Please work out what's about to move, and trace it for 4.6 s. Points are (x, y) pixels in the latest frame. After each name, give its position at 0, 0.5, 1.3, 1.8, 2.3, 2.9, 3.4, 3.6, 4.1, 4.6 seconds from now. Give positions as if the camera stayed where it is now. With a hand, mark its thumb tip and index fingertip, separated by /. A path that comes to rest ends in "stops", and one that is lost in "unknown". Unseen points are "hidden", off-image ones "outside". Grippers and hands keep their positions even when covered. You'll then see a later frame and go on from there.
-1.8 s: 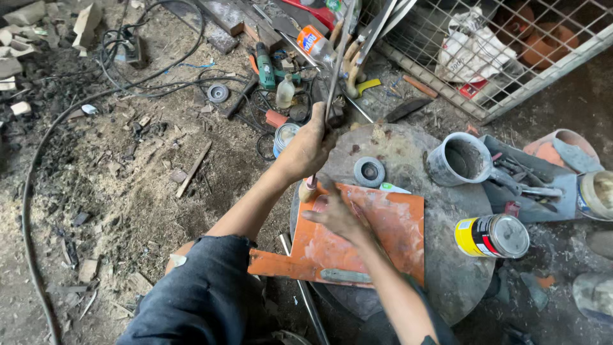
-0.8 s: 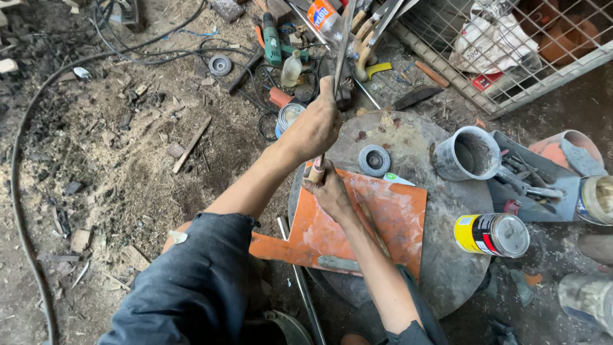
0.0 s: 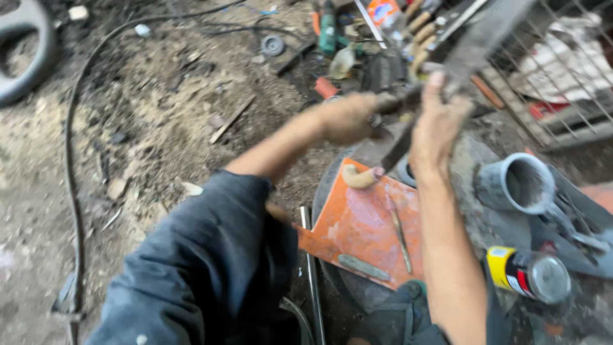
long machete with a curved wooden handle: (436, 96) (419, 121) (413, 106) (433, 84) (438, 90) (430, 90) (430, 92) (429, 91) (431, 91) (438, 91)
thin wood splinter: hidden hidden hidden (307, 136) (376, 145) (377, 157) hidden hidden hidden (372, 157)
left hand: (383, 134)/(389, 97) (193, 181)/(196, 180) (203, 194)/(203, 187) (313, 116)/(325, 107) (380, 141)/(377, 140) (377, 156)/(384, 154) (388, 154)/(388, 147) (384, 155)/(381, 153) (381, 158)/(383, 152) (370, 141)/(371, 150)
right hand: (436, 70)/(424, 73) (439, 83)/(431, 89) (427, 74)/(428, 82) (429, 76)/(417, 79) (437, 72)/(424, 71) (430, 71)/(419, 65) (430, 72)/(420, 64) (428, 71)/(416, 65) (430, 73)/(419, 65) (436, 73)/(425, 69)

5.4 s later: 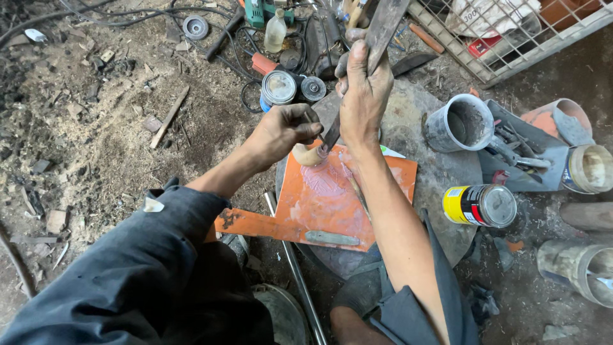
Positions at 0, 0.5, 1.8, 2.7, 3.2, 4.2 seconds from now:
long machete with a curved wooden handle: (369, 62) (368, 63) (345, 56) (331, 53) (330, 50) (320, 54)
left hand: (319, 128)/(316, 131) (308, 120)/(305, 129) (311, 157)/(326, 137) (314, 153)/(325, 137) (314, 141)/(329, 131) (322, 26)/(329, 13)
right hand: (361, 46)/(351, 38) (361, 45)/(352, 40) (327, 42)/(342, 41) (313, 41)/(330, 34) (314, 42)/(324, 38) (338, 54)/(338, 26)

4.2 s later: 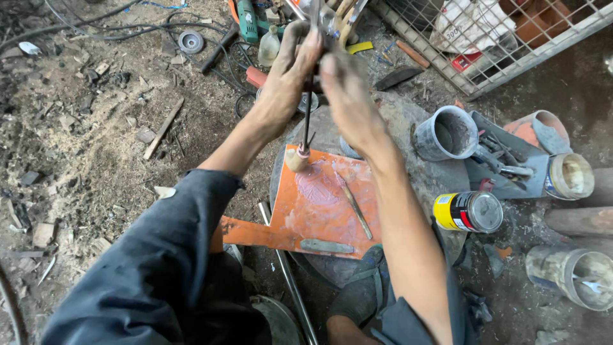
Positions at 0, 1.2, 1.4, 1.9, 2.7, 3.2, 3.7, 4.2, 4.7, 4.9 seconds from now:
long machete with a curved wooden handle: (312, 67) (322, 77) (322, 80) (323, 75) (323, 80) (315, 79) (298, 85) (293, 87) (302, 86) (308, 87)
left hand: (314, 41)/(320, 30) (335, 49)/(337, 34) (335, 51)/(337, 36) (338, 52)/(341, 35) (342, 56)/(344, 37) (327, 49)/(334, 41) (299, 24)/(307, 37) (291, 24)/(299, 22) (306, 23)/(309, 11) (309, 24)/(320, 11)
right hand: (330, 67)/(329, 42) (318, 136)/(322, 136) (317, 140)/(320, 140) (315, 145)/(319, 145) (319, 147)/(319, 144) (319, 168)/(334, 149) (287, 178)/(294, 160) (284, 181)/(296, 177) (288, 186)/(296, 180) (288, 185)/(297, 179)

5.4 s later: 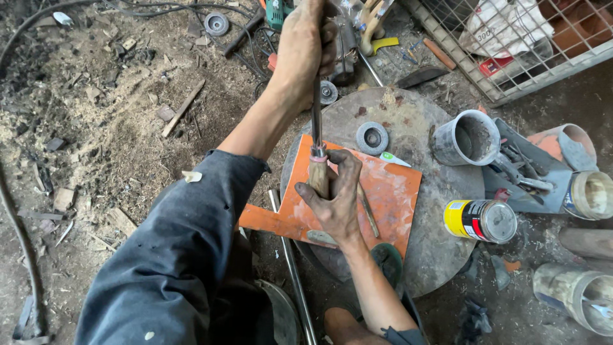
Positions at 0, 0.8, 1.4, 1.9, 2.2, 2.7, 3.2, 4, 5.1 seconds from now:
long machete with a curved wooden handle: (317, 77) (320, 80) (311, 83) (308, 91) (313, 92) (312, 94) (311, 94) (336, 82) (324, 87)
left hand: outside/(326, 18) (321, 1)/(333, 25) (299, 8)/(304, 8) (294, 13)/(299, 24) (302, 19)/(306, 36) (302, 25)/(305, 37) (302, 13)/(310, 33) (364, 13)/(364, 1) (350, 45)/(348, 43)
right hand: (300, 185)/(333, 155) (303, 182)/(326, 154) (307, 177)/(332, 152) (391, 176)/(389, 160) (372, 188)/(364, 175) (348, 176)/(338, 165) (346, 164)/(349, 157) (307, 177)/(324, 169) (281, 184)/(296, 166)

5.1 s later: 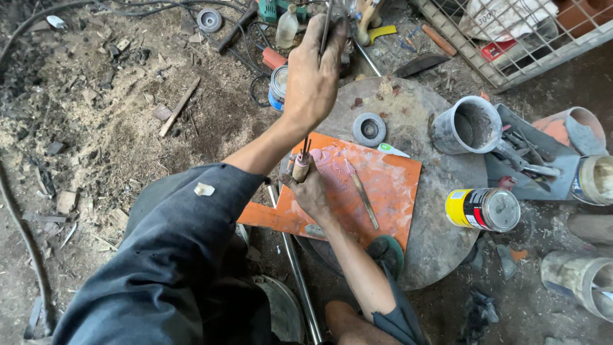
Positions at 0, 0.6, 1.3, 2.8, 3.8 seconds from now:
long machete with a curved wooden handle: (318, 75) (320, 71) (324, 75) (332, 80) (336, 78)
flat grey metal scraper blade: (320, 232) (320, 232) (320, 232) (329, 223) (330, 215)
left hand: (341, 29)/(339, 27) (338, 37)/(334, 27) (341, 44)/(335, 37) (351, 50)/(345, 30) (357, 57)/(344, 45)
right hand: (280, 176)/(295, 157) (322, 163)/(333, 139) (317, 151)/(316, 146) (334, 230)/(337, 212) (338, 205)/(343, 201)

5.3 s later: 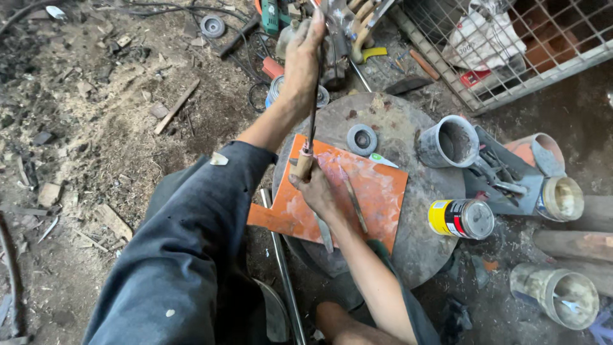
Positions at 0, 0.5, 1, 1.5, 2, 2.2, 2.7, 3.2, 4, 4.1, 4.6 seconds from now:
long machete with a curved wooden handle: (316, 81) (313, 85) (312, 84) (289, 52) (286, 55) (285, 61) (291, 65) (295, 76) (350, 97) stops
left hand: (316, 23)/(325, 14) (318, 21)/(330, 19) (313, 12)/(324, 9) outside/(281, 5) (272, 4)/(283, 18) (273, 7)/(286, 23) (278, 14)/(286, 31) (299, 10)/(298, 17) (371, 71)/(354, 67) (366, 79)/(353, 71) (352, 89)/(348, 76)
right hand: (289, 178)/(297, 160) (285, 172)/(296, 159) (291, 168)/(294, 158) (295, 166)/(327, 121) (290, 177)/(324, 130) (377, 139)/(387, 125) (286, 166)/(290, 154) (281, 179)/(287, 163) (292, 192)/(298, 182) stops

